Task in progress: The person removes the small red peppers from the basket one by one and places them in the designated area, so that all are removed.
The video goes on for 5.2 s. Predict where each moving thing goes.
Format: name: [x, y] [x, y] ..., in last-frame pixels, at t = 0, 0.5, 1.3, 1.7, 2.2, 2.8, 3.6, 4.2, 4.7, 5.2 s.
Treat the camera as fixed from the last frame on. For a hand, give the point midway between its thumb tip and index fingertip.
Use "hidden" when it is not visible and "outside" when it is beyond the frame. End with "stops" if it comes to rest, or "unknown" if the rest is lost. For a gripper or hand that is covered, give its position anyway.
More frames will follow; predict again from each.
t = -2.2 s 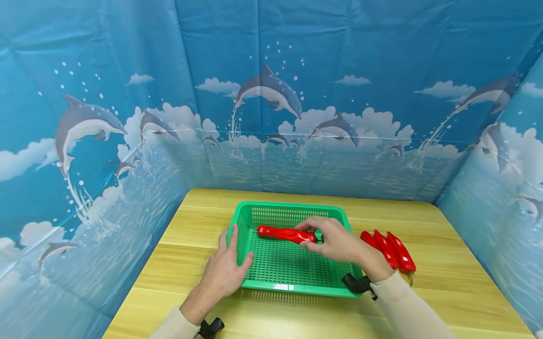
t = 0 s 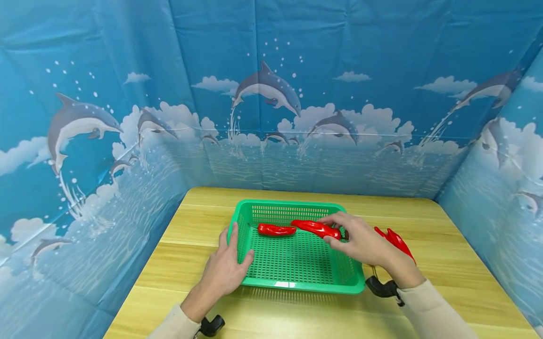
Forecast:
red chili pepper: [317, 229] [325, 228] [338, 227] [343, 228] [351, 230] [357, 231] [367, 234] [378, 235] [388, 235] [401, 237]
right hand: [329, 232] [336, 229] [350, 230] [355, 231] [361, 233] [369, 235] [379, 239] [390, 239] [401, 240] [414, 241]

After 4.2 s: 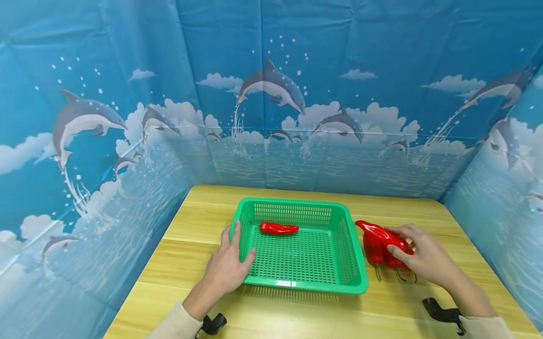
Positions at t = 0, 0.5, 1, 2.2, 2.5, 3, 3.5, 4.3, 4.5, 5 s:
red chili pepper: [382, 235] [392, 236] [405, 238] [421, 245] [420, 247] [420, 252] stops
right hand: [393, 240] [404, 241] [418, 242] [434, 252] [435, 254] [435, 255] [436, 256] [391, 239] [369, 233] [319, 225]

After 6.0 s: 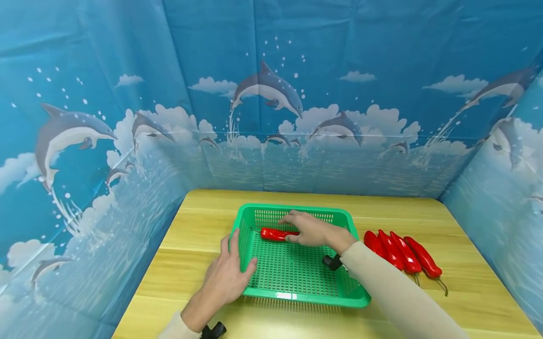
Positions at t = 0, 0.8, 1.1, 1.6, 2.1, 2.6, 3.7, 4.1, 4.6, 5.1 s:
red chili pepper: [278, 235] [278, 236] [277, 238] [278, 239] [281, 241] [281, 238] [290, 230] [296, 227] [305, 226] [312, 223]
right hand: [290, 231] [286, 238] [287, 240] [286, 241] [290, 242] [292, 239] [299, 230] [305, 226] [314, 221] [323, 215]

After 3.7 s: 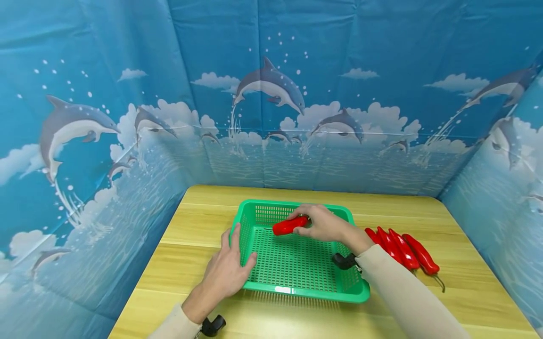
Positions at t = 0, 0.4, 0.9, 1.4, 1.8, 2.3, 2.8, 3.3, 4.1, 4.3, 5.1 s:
red chili pepper: [290, 226] [296, 223] [305, 222] [312, 219] [320, 216] [330, 211] [342, 207] [356, 202] [384, 202] [390, 205] [415, 216]
right hand: [299, 226] [305, 222] [314, 218] [323, 212] [331, 208] [341, 201] [356, 196] [369, 190] [397, 187] [401, 190] [423, 200]

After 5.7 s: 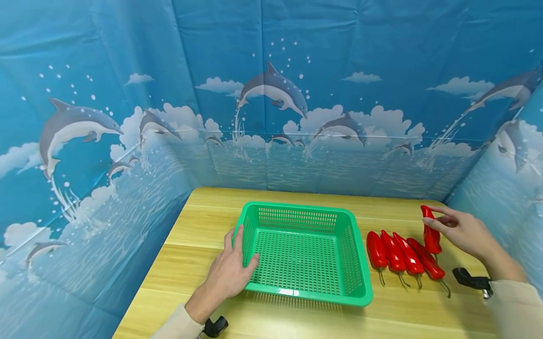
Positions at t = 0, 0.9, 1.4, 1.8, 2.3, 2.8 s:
red chili pepper: [431, 231] [446, 245] [440, 252] [438, 259] stops
right hand: [437, 214] [445, 225] [439, 236] [435, 242] [439, 244] [443, 239]

